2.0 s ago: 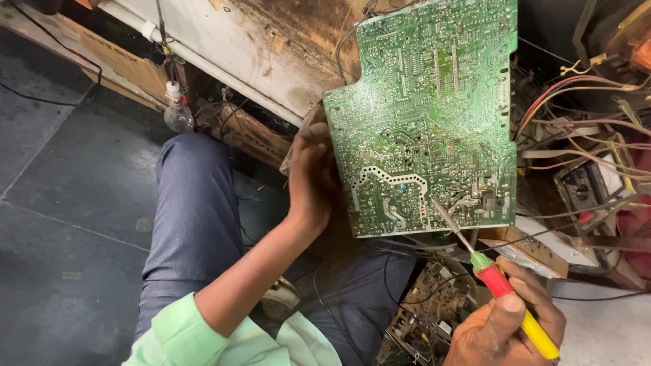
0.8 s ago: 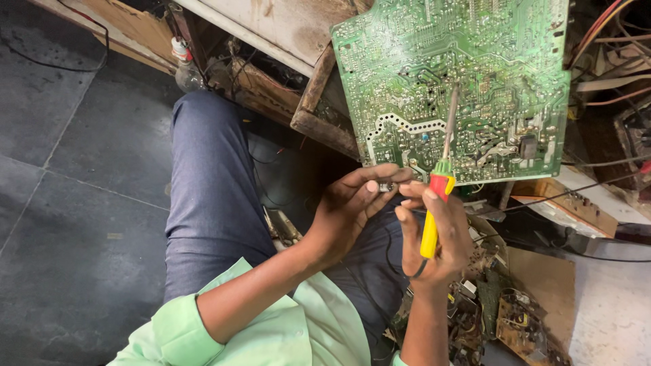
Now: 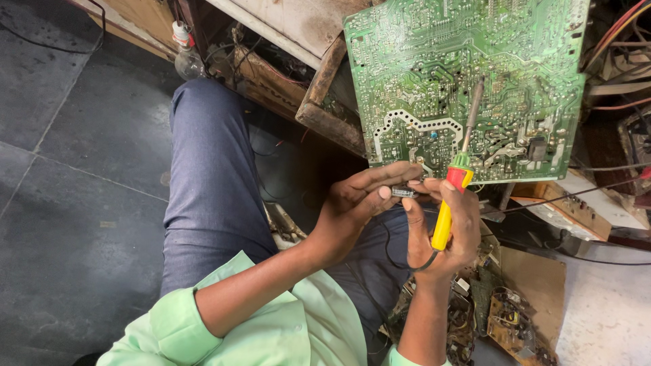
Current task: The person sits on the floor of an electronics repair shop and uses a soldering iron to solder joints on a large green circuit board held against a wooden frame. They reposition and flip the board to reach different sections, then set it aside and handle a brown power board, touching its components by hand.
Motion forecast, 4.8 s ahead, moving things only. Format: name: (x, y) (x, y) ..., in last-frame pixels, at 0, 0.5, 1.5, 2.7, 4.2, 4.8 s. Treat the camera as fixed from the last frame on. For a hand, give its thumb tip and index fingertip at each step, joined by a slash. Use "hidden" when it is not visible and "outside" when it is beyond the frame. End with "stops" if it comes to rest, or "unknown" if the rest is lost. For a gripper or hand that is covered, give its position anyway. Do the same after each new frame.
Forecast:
large green circuit board: (467, 69) (467, 69) (467, 69) (474, 43) stops
yellow and red soldering iron: (458, 174) (457, 176) (486, 180) (468, 166) (457, 169) (456, 168)
left hand: (389, 191)/(405, 165) (392, 199)/(394, 164) (373, 152)/(365, 141) (391, 98)/(401, 72) (396, 98)/(410, 75) (395, 98)/(405, 78)
right hand: (408, 198)/(444, 179) (412, 200)/(444, 183) (489, 200)/(495, 167) (472, 187)/(491, 164) (458, 184)/(472, 170) (457, 184)/(470, 170)

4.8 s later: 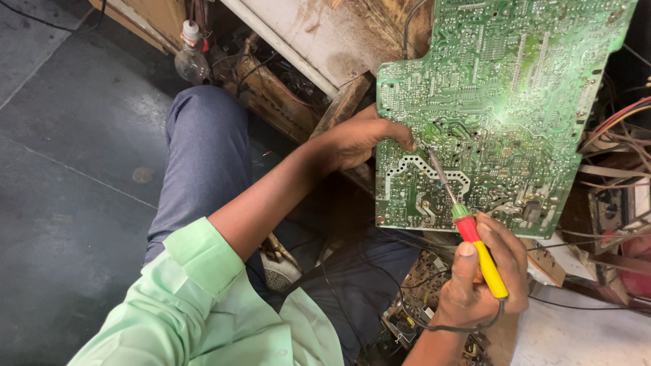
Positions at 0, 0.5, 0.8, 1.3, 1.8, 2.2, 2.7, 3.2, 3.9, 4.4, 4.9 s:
large green circuit board: (493, 112) (493, 112) (494, 112) (495, 111) (494, 110) (494, 110) (491, 121) (488, 127) (482, 116) (490, 135) (507, 124)
yellow and red soldering iron: (466, 226) (465, 226) (464, 226) (465, 227) (467, 226) (464, 226) (520, 279) (540, 287) (574, 239) (558, 214) (520, 218)
left hand: (408, 145)/(419, 126) (407, 147)/(419, 120) (409, 142)/(418, 116) (411, 136)/(418, 116) (415, 107)/(431, 114) (415, 106)/(432, 113) (412, 110)/(407, 99) (399, 107)/(404, 101) (386, 101)/(393, 101) (396, 106)/(395, 90) (414, 106)/(433, 110)
right hand: (467, 242)/(477, 229) (469, 243)/(479, 229) (469, 243)/(479, 229) (470, 245)/(479, 229) (467, 250)/(483, 224) (467, 247)/(478, 227) (527, 297)/(541, 293) (536, 306)/(544, 294) (567, 250)/(585, 249) (565, 232)/(573, 225) unknown

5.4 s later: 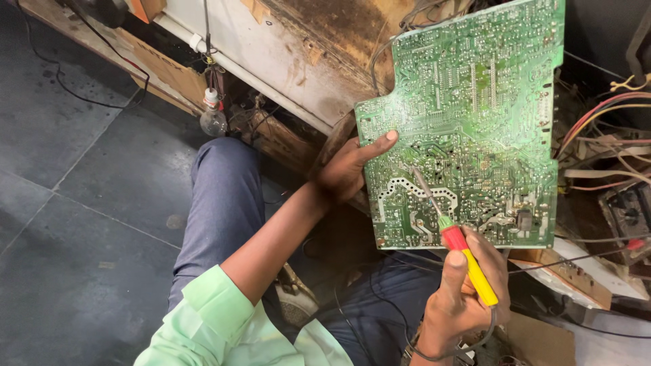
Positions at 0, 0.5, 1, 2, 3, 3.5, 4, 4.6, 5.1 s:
right hand: (459, 254)/(470, 242) (462, 247)/(470, 236) (477, 240)/(469, 228) (465, 234)/(467, 215) (468, 250)/(477, 235) (471, 247)/(476, 232) (473, 246)/(482, 229) (465, 254)/(473, 243) (464, 249)/(479, 231)

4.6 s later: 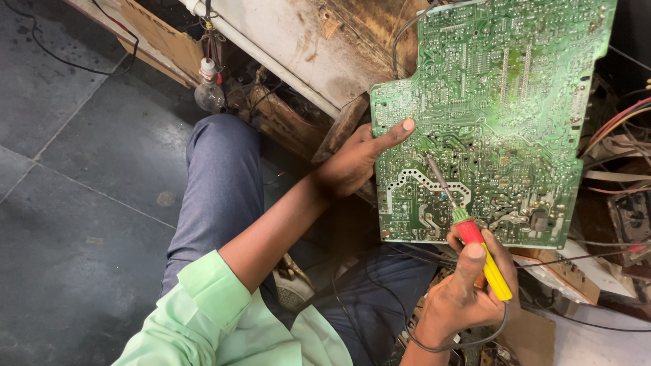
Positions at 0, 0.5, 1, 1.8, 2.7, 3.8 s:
right hand: (475, 252)/(482, 241) (476, 248)/(491, 230) (480, 247)/(490, 235) (484, 258)/(474, 234) (496, 249)/(478, 230) (454, 247)/(470, 236)

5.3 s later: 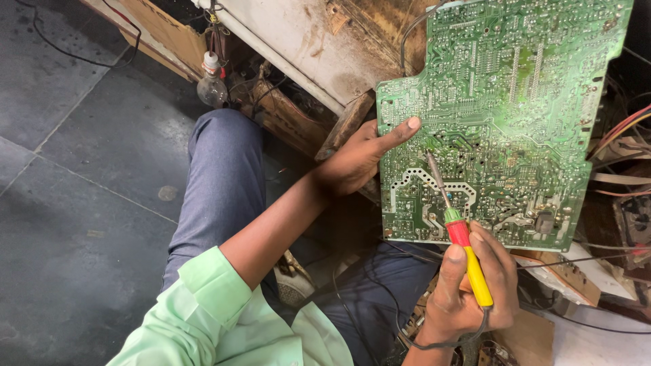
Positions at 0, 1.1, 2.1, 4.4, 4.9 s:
right hand: (457, 247)/(472, 236) (470, 247)/(489, 229) (465, 251)/(478, 237) unknown

